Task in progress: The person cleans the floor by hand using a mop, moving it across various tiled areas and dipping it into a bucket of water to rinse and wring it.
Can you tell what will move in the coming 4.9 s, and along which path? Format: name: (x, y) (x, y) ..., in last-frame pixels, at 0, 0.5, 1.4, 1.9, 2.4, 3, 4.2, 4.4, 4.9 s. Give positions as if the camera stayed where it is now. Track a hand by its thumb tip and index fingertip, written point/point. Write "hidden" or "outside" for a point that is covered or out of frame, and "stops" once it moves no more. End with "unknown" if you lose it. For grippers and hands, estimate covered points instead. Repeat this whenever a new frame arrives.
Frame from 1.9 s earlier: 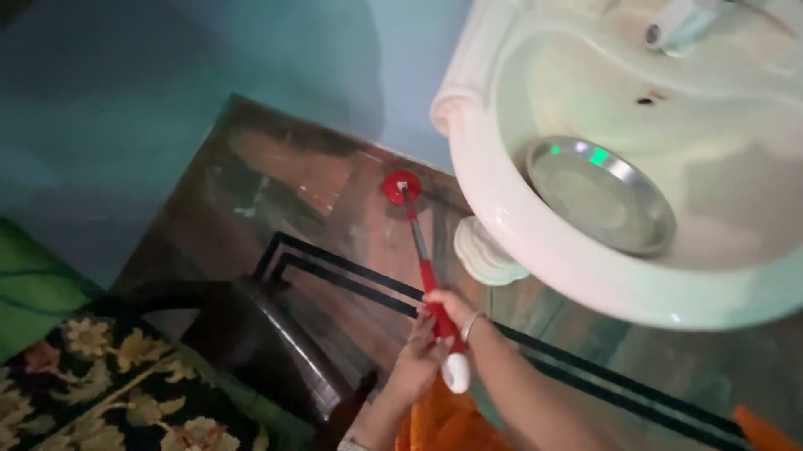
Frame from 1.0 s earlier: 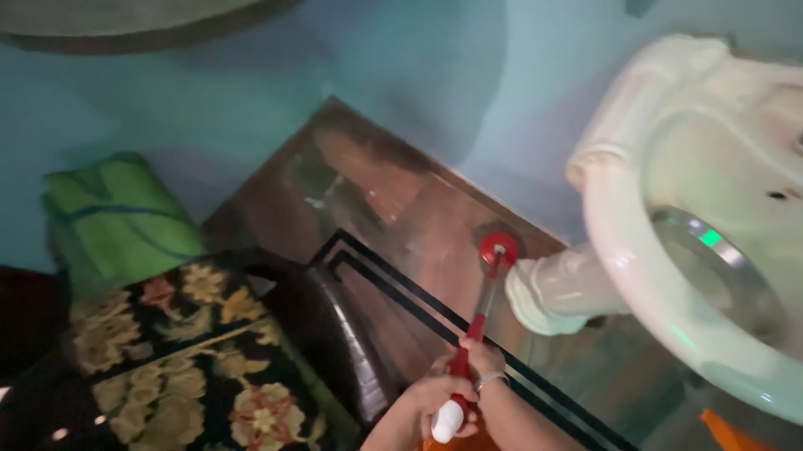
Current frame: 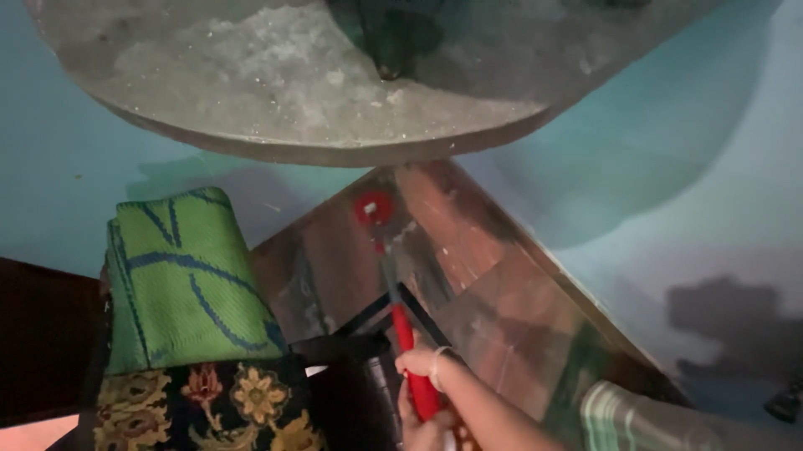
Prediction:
red spin mop: (398, 304) (440, 267) (529, 403) outside (422, 401) outside (468, 432) (461, 375) (364, 352)
left hand: (450, 412)/(408, 378) (524, 337)/(465, 312) outside outside outside outside outside outside/(449, 438) (444, 423)/(392, 409)
right hand: (397, 365)/(400, 327) (461, 307)/(452, 281) (498, 440)/(516, 412) outside outside/(412, 413) outside outside/(463, 429) (447, 405)/(460, 365) (389, 409)/(377, 362)

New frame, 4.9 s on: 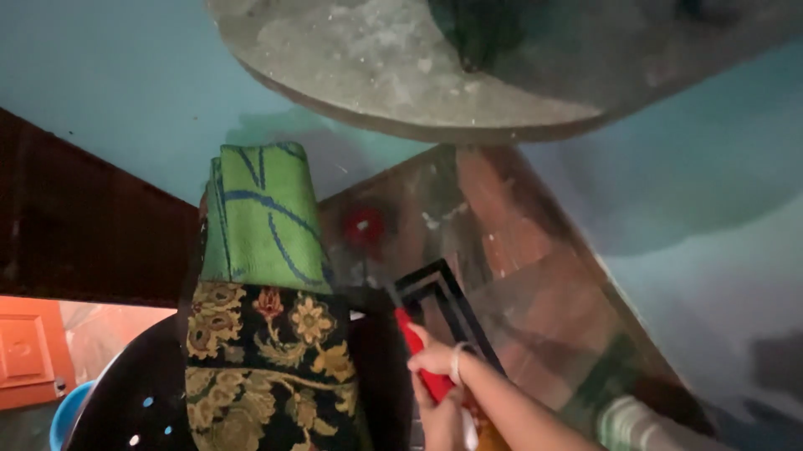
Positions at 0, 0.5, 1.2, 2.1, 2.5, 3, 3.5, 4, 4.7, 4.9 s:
red spin mop: (400, 313) (459, 253) (512, 327) outside outside outside outside outside outside outside
dark brown plastic chair: (245, 388) (245, 388) (245, 388) (245, 388) (245, 388) (261, 411) (242, 401) (249, 418) outside outside
black floral rug: (270, 372) (270, 372) (270, 372) (270, 372) (270, 372) (278, 386) (275, 359) (295, 376) (256, 406) (235, 430)
folded green mat: (263, 215) (263, 215) (263, 215) (263, 215) (263, 215) (243, 247) (237, 267) (226, 271) (205, 278) (178, 296)
left hand: (461, 388)/(417, 366) (539, 308)/(480, 283) (548, 450)/(490, 384) outside outside outside outside outside outside outside/(122, 440)
right hand: (413, 367)/(410, 325) (474, 285)/(464, 260) (501, 373)/(507, 338) outside outside outside outside outside outside outside

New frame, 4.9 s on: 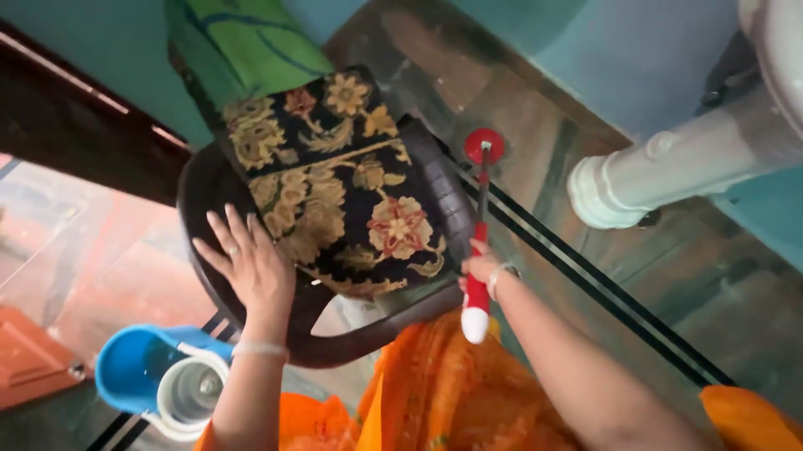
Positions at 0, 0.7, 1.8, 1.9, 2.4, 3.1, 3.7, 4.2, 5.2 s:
red spin mop: (481, 228) (466, 247) (546, 298) (542, 303) (551, 223) (515, 136) (520, 88) (564, 113) (598, 242)
dark brown plastic chair: (314, 244) (313, 249) (296, 258) (302, 259) (350, 160) (379, 11) (395, 7) (408, 4) (408, 4)
black floral rug: (333, 182) (330, 178) (321, 199) (336, 220) (520, 94) stops
folded green mat: (245, 50) (263, 52) (191, 156) (181, 183) (402, 119) outside outside outside outside
left hand: (268, 247)/(240, 216) (213, 274)/(172, 275) (248, 262)/(235, 236) (244, 259)/(229, 235) (304, 165)/(280, 133) (394, 120)/(418, 102) (412, 109)/(431, 90) (486, 134)/(494, 123) (580, 298)/(604, 246)
right hand: (466, 269)/(473, 238) (431, 296)/(431, 286) (522, 307)/(529, 301) (525, 297)/(530, 294) (516, 233)/(516, 238) (470, 146)/(486, 138) (477, 82)/(494, 82) (538, 132)/(547, 122) (580, 287)/(609, 264)

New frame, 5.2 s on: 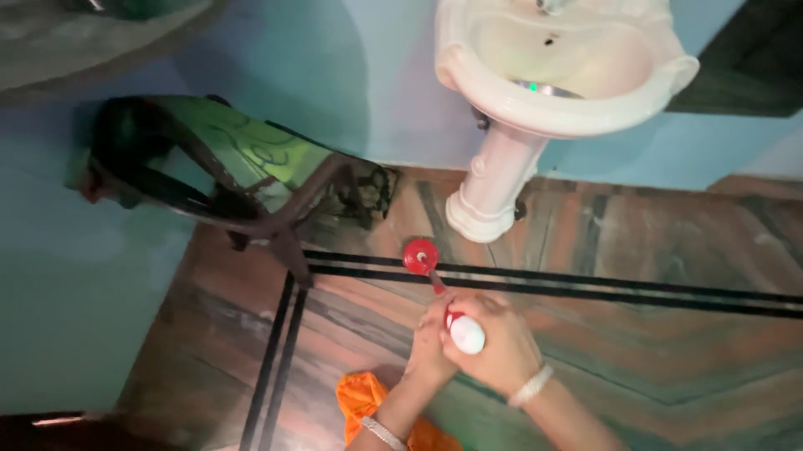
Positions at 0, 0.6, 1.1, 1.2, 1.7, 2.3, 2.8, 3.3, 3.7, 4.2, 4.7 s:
red spin mop: (442, 293) (429, 269) (419, 237) (418, 262) outside (376, 364) outside outside (270, 443) outside (201, 365)
left hand: (467, 335)/(453, 290) (441, 325)/(448, 311) (407, 335)/(407, 299) (424, 356)/(422, 308) outside outside outside outside outside outside outside/(197, 432)
right hand: (443, 338)/(448, 309) (447, 360)/(444, 324) (430, 295)/(429, 285) (433, 323)/(432, 313) outside (410, 440)/(399, 407) outside outside outside outside (241, 435)/(240, 427)

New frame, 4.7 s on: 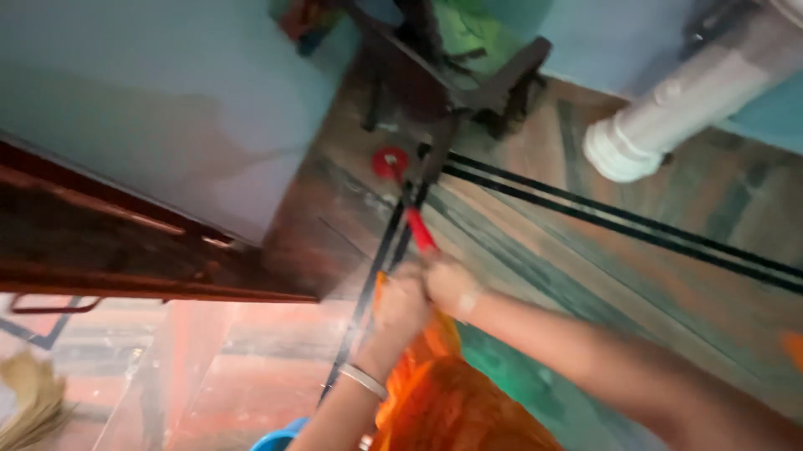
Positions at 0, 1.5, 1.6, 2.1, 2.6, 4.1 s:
red spin mop: (414, 219) (379, 189) (380, 211) (352, 327) (412, 367) (441, 359)
left hand: (421, 292)/(422, 273) (414, 321)/(396, 297) (414, 331)/(396, 307) (404, 370)/(387, 345) (451, 397)/(432, 366) (491, 395)/(492, 375)
right hand: (430, 289)/(427, 282) (406, 249)/(403, 227) (417, 280)/(412, 249) (429, 390)/(407, 346) (527, 433)/(471, 393) (521, 423)/(504, 397)

